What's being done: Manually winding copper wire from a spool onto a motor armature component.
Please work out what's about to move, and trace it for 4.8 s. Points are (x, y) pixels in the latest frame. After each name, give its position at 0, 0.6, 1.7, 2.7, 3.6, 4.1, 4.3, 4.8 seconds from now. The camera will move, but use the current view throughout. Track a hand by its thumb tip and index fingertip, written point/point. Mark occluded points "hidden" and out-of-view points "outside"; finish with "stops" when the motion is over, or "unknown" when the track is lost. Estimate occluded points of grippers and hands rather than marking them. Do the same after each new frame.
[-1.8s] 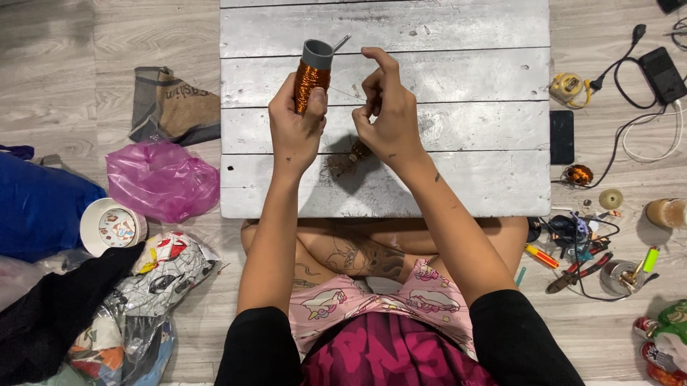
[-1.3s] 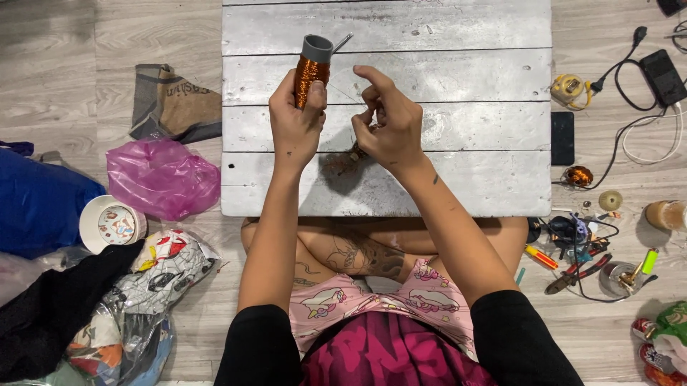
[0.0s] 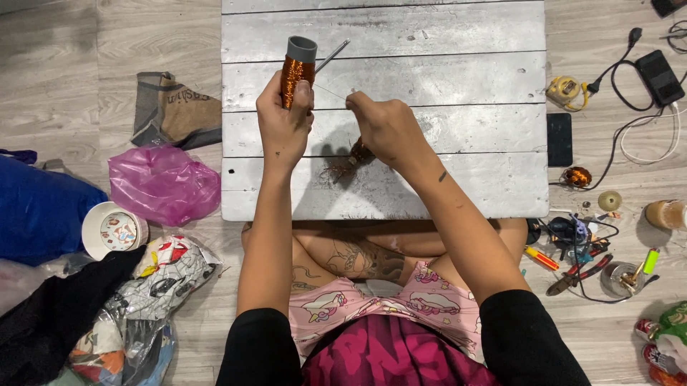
gray tube spool of copper wire: (297, 77) (299, 68) (367, 131) (350, 94) (352, 117) (342, 93) (353, 87) (346, 57)
copper-wound motor armature: (360, 155) (360, 155) (360, 155) (360, 155) (367, 139) (363, 140) (363, 140) (370, 135)
left hand: (308, 82)/(312, 88) (311, 63)/(304, 72) (343, 128)/(344, 123) (330, 87)/(324, 91) (328, 119)/(323, 113) (357, 109)/(353, 89) (371, 95)/(364, 85) (361, 64)/(357, 56)
right hand: (352, 108)/(352, 104) (391, 111)/(386, 109) (392, 109)/(386, 106) (376, 141)/(365, 148) (370, 107)/(366, 113) (364, 111)/(368, 121) (392, 115)/(407, 113) (368, 148)/(385, 136)

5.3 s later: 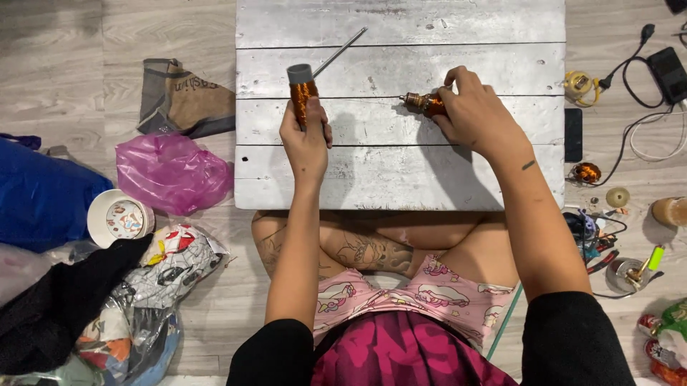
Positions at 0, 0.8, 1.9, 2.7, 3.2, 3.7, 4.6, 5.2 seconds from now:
gray tube spool of copper wire: (305, 101) (368, 68) (360, 30) (355, 37) (380, 75) (385, 102) outside (370, 5)
copper-wound motor armature: (433, 104) (438, 88) (409, 134) (317, 123) stops
left hand: (315, 98)/(320, 104) (352, 82)/(357, 58) (347, 57)/(350, 27) (339, 40)/(335, 34) (369, 78)/(367, 68) (372, 105)/(367, 97) outside (374, 20)/outside
right hand: (439, 115)/(444, 95) (388, 111)/(385, 109) (379, 95)/(377, 104) (383, 121)/(376, 126) (397, 103)/(389, 98) (414, 86)/(405, 92) (394, 39)/(380, 50) (396, 47)/(385, 57)

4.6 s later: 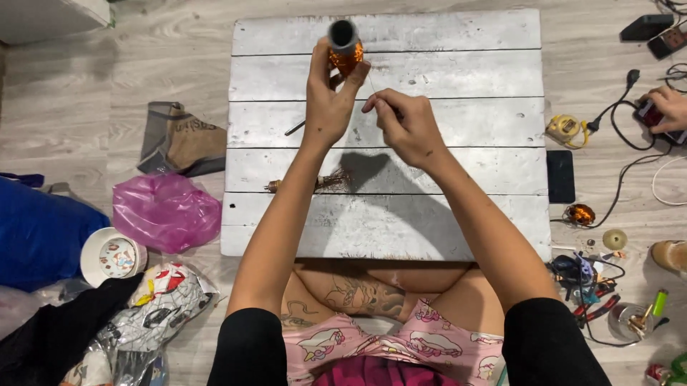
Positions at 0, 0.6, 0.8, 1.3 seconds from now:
gray tube spool of copper wire: (345, 51) (354, 72) (350, 103) (344, 152)
left hand: (369, 65)/(352, 34) (357, 87)/(349, 56) (354, 126)/(343, 93) (338, 162)/(326, 136)
right hand: (380, 104)/(366, 113) (382, 110)/(371, 119) (378, 123)/(370, 120) (362, 134)/(366, 136)

